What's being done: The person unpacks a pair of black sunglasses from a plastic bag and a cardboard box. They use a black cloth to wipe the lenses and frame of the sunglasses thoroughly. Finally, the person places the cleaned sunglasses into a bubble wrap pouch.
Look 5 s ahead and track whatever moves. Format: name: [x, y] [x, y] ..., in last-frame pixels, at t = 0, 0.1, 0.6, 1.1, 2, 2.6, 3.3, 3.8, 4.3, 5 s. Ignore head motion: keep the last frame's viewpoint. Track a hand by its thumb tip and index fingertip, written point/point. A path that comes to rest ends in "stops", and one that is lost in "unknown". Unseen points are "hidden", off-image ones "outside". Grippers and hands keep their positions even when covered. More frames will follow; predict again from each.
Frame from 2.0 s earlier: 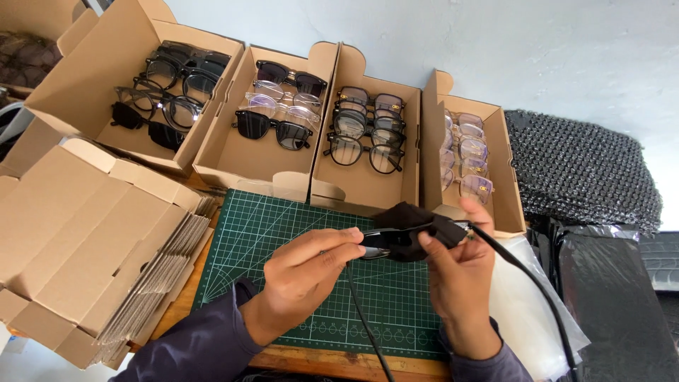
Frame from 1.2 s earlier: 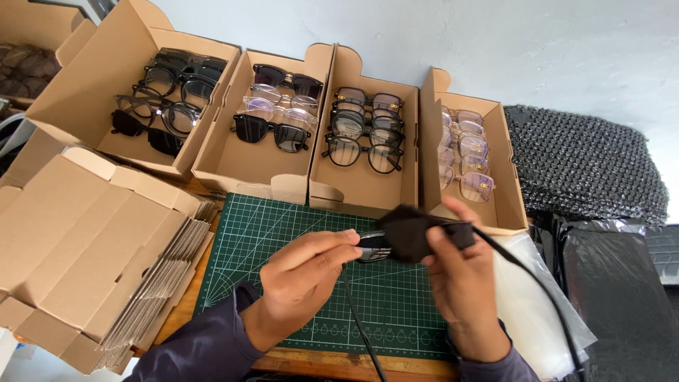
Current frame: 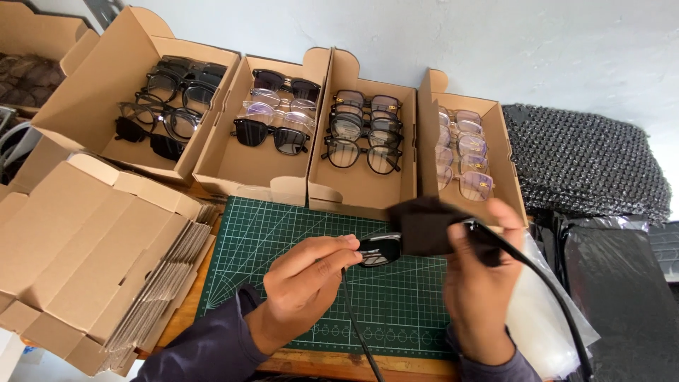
black sunglasses: [403, 240] [408, 239] [408, 240] [406, 240] [403, 245] [405, 239] [404, 237] [398, 231] [390, 248] [461, 271]
black cleaning cloth: [435, 227] [448, 227] [423, 240] [442, 226] [434, 239] [449, 233] [455, 234] [474, 239] [466, 297] [505, 292]
left hand: [349, 259]/[358, 256] [350, 260]/[359, 256] [351, 264]/[359, 257] [355, 267]/[357, 258] [353, 272]/[358, 262] [349, 269]/[351, 258] [348, 266]/[350, 256] [340, 256]/[338, 246] [341, 260]/[338, 240] [376, 297]/[380, 239]
right hand: [451, 233]/[489, 208] [458, 231]/[497, 205] [427, 239]/[464, 202] [456, 230]/[493, 199] [443, 229]/[468, 189] [450, 229]/[483, 189] [447, 233]/[483, 195] [483, 226]/[503, 200] [486, 294]/[434, 284] [551, 287]/[565, 282]

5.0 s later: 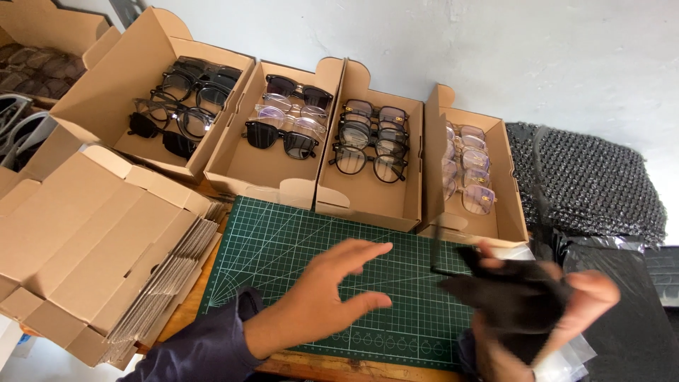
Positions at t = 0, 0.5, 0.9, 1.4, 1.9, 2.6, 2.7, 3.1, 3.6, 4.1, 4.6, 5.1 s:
black sunglasses: [467, 278] [442, 268] [420, 260] [431, 270] [419, 263] [422, 268] [423, 265] [419, 271] [424, 270] [426, 266] [396, 259] [351, 220]
black cleaning cloth: [509, 299] [487, 259] [480, 270] [482, 273] [469, 277] [466, 281] [469, 282] [469, 289] [466, 270] [486, 268] [441, 257] [380, 236]
left hand: [386, 298]/[391, 243] [396, 338]/[402, 248] [354, 269]/[360, 286] [368, 269]/[385, 272] [359, 257]/[374, 259] [357, 258]/[372, 262] [355, 256]/[371, 261] [351, 255]/[368, 259] [361, 260]/[373, 266] [359, 260]/[371, 265] [337, 257]/[332, 277] [285, 203]/[289, 238]
right hand: [555, 296]/[568, 292] [505, 242]/[502, 227] [514, 242]/[496, 239] [501, 261]/[537, 246] [472, 266]/[506, 225] [452, 276]/[502, 231] [457, 276]/[515, 233] [452, 285]/[525, 253] [456, 279]/[528, 232] [472, 272]/[532, 220] [429, 262]/[473, 208] [388, 231]/[424, 194]

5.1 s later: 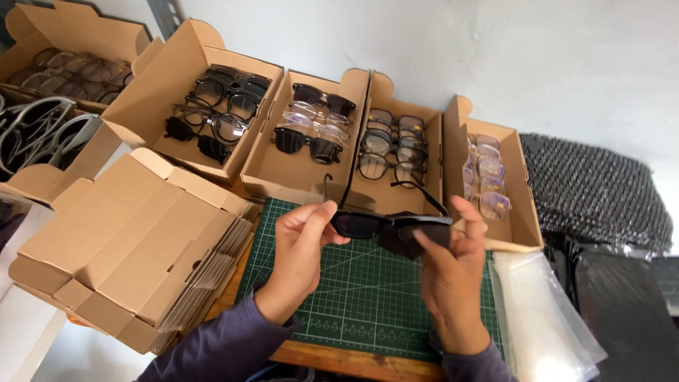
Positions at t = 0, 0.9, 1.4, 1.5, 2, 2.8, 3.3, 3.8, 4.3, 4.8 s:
black sunglasses: [388, 223] [390, 238] [384, 253] [390, 246] [395, 254] [369, 231] [373, 234] [373, 231] [374, 232] [369, 234]
black cleaning cloth: [412, 238] [429, 244] [427, 258] [432, 255] [440, 289] [461, 264] [453, 266] [446, 267] [452, 266] [455, 262]
left hand: [331, 206]/[334, 237] [330, 217]/[350, 223] [327, 216]/[341, 205] [332, 213]/[333, 183] [376, 241]/[378, 206] [362, 229]/[356, 199] [362, 234]/[352, 205] [362, 232]/[359, 208] [364, 232]/[362, 226] [360, 229]/[357, 215]
right hand: [421, 234]/[453, 200] [463, 250]/[459, 208] [456, 259]/[449, 214] [458, 260]/[456, 215] [447, 293]/[488, 277] [466, 283]/[499, 233] [462, 285]/[489, 232] [452, 284]/[484, 235] [461, 282]/[490, 242] [472, 276]/[501, 243]

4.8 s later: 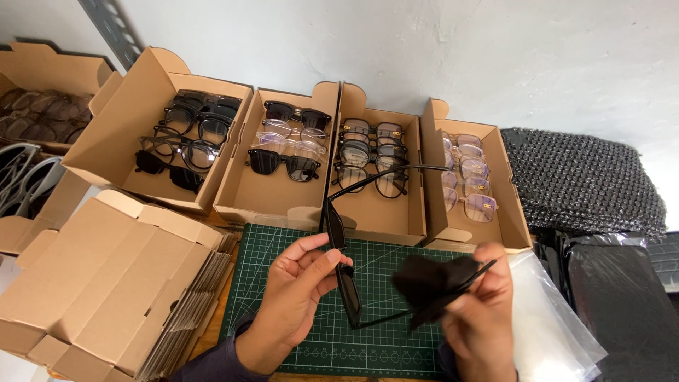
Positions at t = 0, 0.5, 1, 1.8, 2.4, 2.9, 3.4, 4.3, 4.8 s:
black sunglasses: [342, 260] [347, 266] [386, 311] [381, 310] [382, 309] [382, 307] [383, 308] [380, 301] [411, 268]
black cleaning cloth: [431, 284] [485, 243] [418, 258] [471, 259] [475, 260] [441, 254] [426, 250] [472, 255] [522, 251]
left hand: [333, 255]/[332, 237] [338, 263]/[345, 243] [381, 308]/[383, 298] [378, 302]/[378, 294] [376, 301]/[378, 295] [375, 300]/[377, 295] [377, 301]/[380, 296] [370, 291]/[379, 285] [391, 345]/[387, 304]
right hand: [448, 299]/[476, 260] [503, 263]/[526, 244] [419, 264]/[451, 250] [490, 264]/[540, 267] [489, 259]/[541, 261] [452, 256]/[504, 245] [430, 261]/[476, 244] [481, 258]/[535, 250] [517, 245]/[559, 271]

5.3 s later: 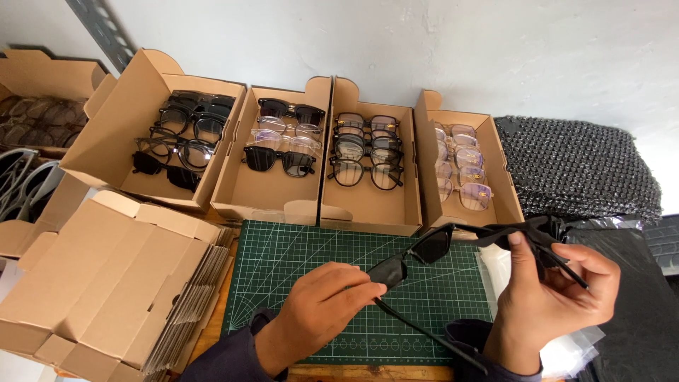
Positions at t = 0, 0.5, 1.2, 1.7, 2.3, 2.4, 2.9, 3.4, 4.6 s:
black sunglasses: [407, 257] [358, 215] [402, 255] [408, 263] [414, 253] [408, 252] [410, 252] [404, 243] [400, 237]
black cleaning cloth: [520, 237] [514, 262] [426, 239] [427, 245] [447, 255] [432, 256] [439, 253] [430, 247] [449, 245]
left hand: [373, 296]/[380, 285] [344, 269]/[344, 259] [379, 319]/[380, 312] [381, 334]/[390, 320] [376, 300]/[376, 295] [366, 291]/[370, 285] [362, 297]/[366, 287] [362, 298]/[366, 286] [355, 296]/[359, 283]
right hand: [517, 229]/[558, 252] [568, 245]/[563, 259] [473, 222]/[455, 220] [440, 244]/[453, 228] [454, 232]/[483, 216] [448, 235]/[476, 214] [463, 234]/[482, 237] [452, 242]/[447, 217] [490, 273]/[491, 192]

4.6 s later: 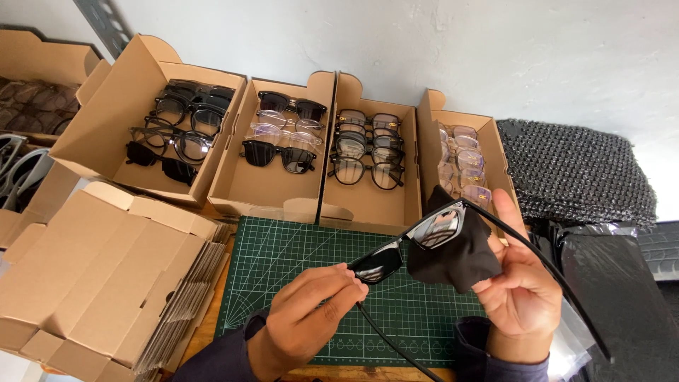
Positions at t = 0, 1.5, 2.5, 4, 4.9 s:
black sunglasses: [405, 242] [416, 276] [405, 265] [406, 262] [413, 266]
black cleaning cloth: [454, 250] [440, 269] [429, 263] [424, 258] [433, 261]
left hand: [358, 301]/[364, 288] [386, 341]/[384, 336] [363, 310]/[367, 307] [371, 316]/[373, 310] [374, 312]/[380, 309]
right hand: [495, 280]/[498, 198] [440, 241]/[475, 211] [428, 246]/[464, 208] [420, 251]/[454, 207] [440, 242]/[463, 209]

